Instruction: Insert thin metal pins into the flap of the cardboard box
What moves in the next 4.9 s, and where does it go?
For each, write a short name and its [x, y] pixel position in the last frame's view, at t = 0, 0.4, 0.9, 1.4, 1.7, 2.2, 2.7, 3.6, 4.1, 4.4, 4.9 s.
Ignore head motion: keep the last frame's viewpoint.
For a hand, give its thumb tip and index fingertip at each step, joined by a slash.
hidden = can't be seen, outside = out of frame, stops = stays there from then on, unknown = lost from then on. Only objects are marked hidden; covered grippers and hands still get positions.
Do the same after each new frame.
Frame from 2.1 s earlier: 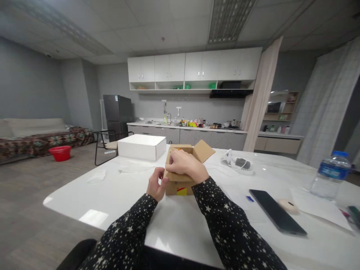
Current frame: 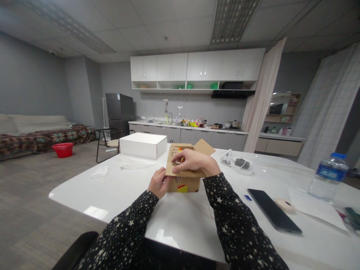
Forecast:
dark metal pin: hidden hidden hidden hidden hidden hidden [173, 160] [176, 152] [177, 162] [176, 177] [175, 197]
left hand: [169, 175]/[171, 179] [170, 174]/[167, 180] [168, 173]/[167, 176] [163, 174]/[165, 161] [168, 174]/[171, 161] [167, 173]/[171, 161] [168, 173]/[171, 161] [170, 173]/[171, 161] [172, 171]/[173, 158] stops
right hand: [174, 172]/[172, 164] [174, 172]/[173, 164] [172, 168]/[172, 161] [174, 165]/[174, 165] [174, 165]/[174, 165] [174, 161]/[174, 164] [176, 154]/[174, 157] [180, 143]/[178, 144] [179, 155]/[178, 156] [177, 195]/[178, 199] [177, 206]/[178, 210]

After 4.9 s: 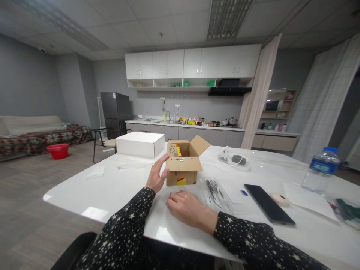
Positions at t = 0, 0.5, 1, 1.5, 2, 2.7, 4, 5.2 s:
right hand: [172, 204]/[173, 208] [171, 206]/[170, 209] [174, 208]/[176, 206] [203, 194]/[198, 193] [205, 194]/[205, 180] [207, 189]/[208, 177] [181, 152]/[180, 154] [176, 153]/[174, 156]

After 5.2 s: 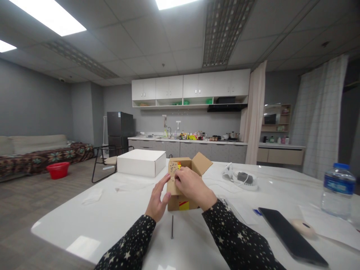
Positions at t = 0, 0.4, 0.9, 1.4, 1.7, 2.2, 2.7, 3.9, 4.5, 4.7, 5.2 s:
thin silver metal pin: hidden hidden hidden hidden hidden hidden hidden hidden hidden [172, 182] [173, 191]
right hand: [178, 178]/[176, 180] [178, 178]/[177, 180] [178, 177]/[176, 179] [177, 179]/[174, 178] [176, 181]/[173, 178] [176, 183]/[173, 179] [173, 184]/[173, 181] [175, 183]/[174, 185] [177, 182]/[177, 185] [177, 179]/[178, 181] [179, 188]/[178, 191]

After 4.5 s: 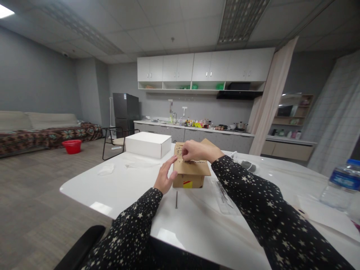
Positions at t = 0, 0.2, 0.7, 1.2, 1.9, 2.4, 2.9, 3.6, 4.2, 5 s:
thin silver metal pin: hidden [183, 159] [185, 165] [185, 184] [186, 206] [185, 203] [184, 203] [189, 205] [215, 185] [224, 171]
right hand: [187, 159]/[187, 162] [187, 156]/[188, 159] [191, 163]/[189, 166] [194, 206]/[195, 211] [187, 208]/[191, 210] [185, 207]/[190, 208] [185, 209]/[188, 210] [193, 207]/[193, 211] [225, 190]/[220, 189] [229, 171]/[228, 173]

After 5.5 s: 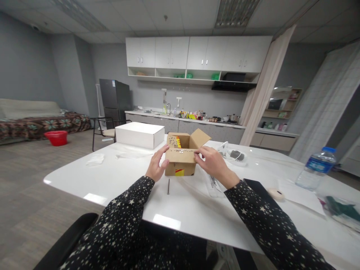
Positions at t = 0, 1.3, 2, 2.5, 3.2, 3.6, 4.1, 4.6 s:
right hand: [197, 155]/[195, 156] [174, 150]/[172, 149] [174, 153]/[172, 148] [173, 154]/[173, 149] [174, 154]/[172, 151] [175, 154]/[173, 150] [174, 154]/[174, 150] [174, 146]/[175, 149]

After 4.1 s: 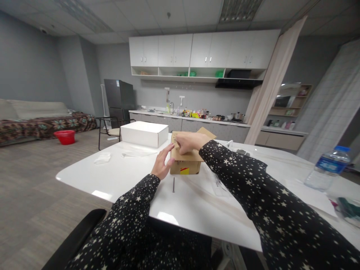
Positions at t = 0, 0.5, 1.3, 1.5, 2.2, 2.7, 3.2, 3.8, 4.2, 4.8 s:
left hand: [173, 158]/[174, 146] [174, 159]/[170, 145] [182, 167]/[179, 166] [181, 167]/[178, 166] [182, 166]/[180, 167] [183, 167]/[182, 169] [182, 166]/[181, 167] [181, 165]/[181, 166] [183, 166]/[182, 167] [176, 161]/[170, 150]
right hand: [182, 152]/[181, 148] [181, 144]/[182, 147] [186, 148]/[184, 150] stops

